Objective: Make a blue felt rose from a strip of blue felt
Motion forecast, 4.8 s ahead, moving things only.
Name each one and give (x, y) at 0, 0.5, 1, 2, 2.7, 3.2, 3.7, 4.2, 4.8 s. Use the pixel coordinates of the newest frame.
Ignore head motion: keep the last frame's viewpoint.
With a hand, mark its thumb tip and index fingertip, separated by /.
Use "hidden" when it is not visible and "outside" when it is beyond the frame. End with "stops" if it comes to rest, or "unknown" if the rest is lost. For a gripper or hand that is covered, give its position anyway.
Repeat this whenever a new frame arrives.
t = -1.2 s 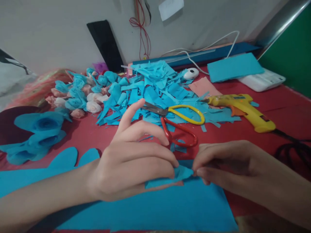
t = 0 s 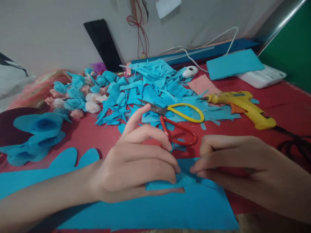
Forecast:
rolled blue felt rose: (171, 183) (170, 185) (171, 185) (166, 181) (167, 181) (167, 181) (169, 181) (167, 174) (161, 173)
left hand: (183, 182)/(171, 183) (184, 187)/(172, 185) (182, 191)/(174, 186) (185, 200)/(172, 187) (185, 202)/(172, 185) (186, 202)/(171, 187) (186, 201)/(173, 184) (184, 194)/(168, 178) (181, 192)/(169, 176)
right hand: (194, 171)/(193, 178) (196, 149)/(198, 166) (197, 175)/(196, 184) (201, 170)/(196, 184) (204, 178)/(206, 196) (198, 157)/(200, 167) (196, 141)/(202, 139) (188, 130)/(209, 123) (161, 73)/(166, 74)

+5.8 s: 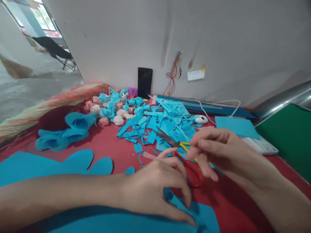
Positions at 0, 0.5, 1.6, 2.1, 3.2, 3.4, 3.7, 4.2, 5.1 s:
rolled blue felt rose: (178, 204) (180, 204) (179, 167) (176, 143) (173, 139) (174, 139) (177, 137) (180, 137) (180, 139)
left hand: outside/(186, 211) (197, 230)/(185, 210) (173, 167)/(160, 171) (180, 155)/(186, 149) (190, 164)/(189, 168) (188, 161)/(189, 162) (187, 161)/(190, 167) (186, 161)/(190, 163) (194, 167)/(188, 169)
right hand: (194, 143)/(194, 147) (186, 151)/(195, 154) (189, 166)/(186, 177) (190, 152)/(184, 164) (193, 160)/(184, 159) (194, 160)/(185, 161) (187, 161)/(175, 159) (190, 163)/(182, 172) (183, 162)/(169, 176)

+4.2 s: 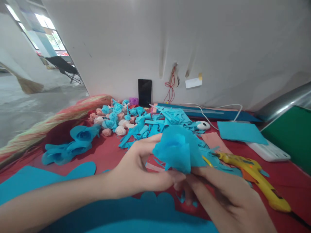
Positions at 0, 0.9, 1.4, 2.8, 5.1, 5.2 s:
rolled blue felt rose: (177, 150) (176, 152) (173, 157) (173, 149) (167, 141) (168, 142)
left hand: (184, 176)/(187, 179) (189, 184)/(185, 185) (194, 183)/(181, 177) (187, 177)/(176, 176) (181, 154)/(159, 163) (182, 154)/(161, 163)
right hand: (189, 177)/(182, 188) (181, 177)/(167, 193) (179, 181)/(162, 175) (183, 175)/(181, 198) (216, 149)/(218, 168) (236, 151)/(235, 162)

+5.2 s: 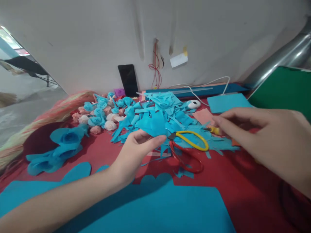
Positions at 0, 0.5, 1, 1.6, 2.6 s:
rolled blue felt rose: (154, 125) (167, 149) (170, 150) stops
left hand: (169, 134)/(151, 148) (187, 164)/(178, 171) (186, 168)/(185, 171) (184, 166)/(187, 168) (185, 167)/(189, 167)
right hand: (222, 119)/(223, 131) (188, 170)/(181, 167) (185, 169)/(185, 186) (185, 166)/(193, 188) (185, 164)/(191, 185)

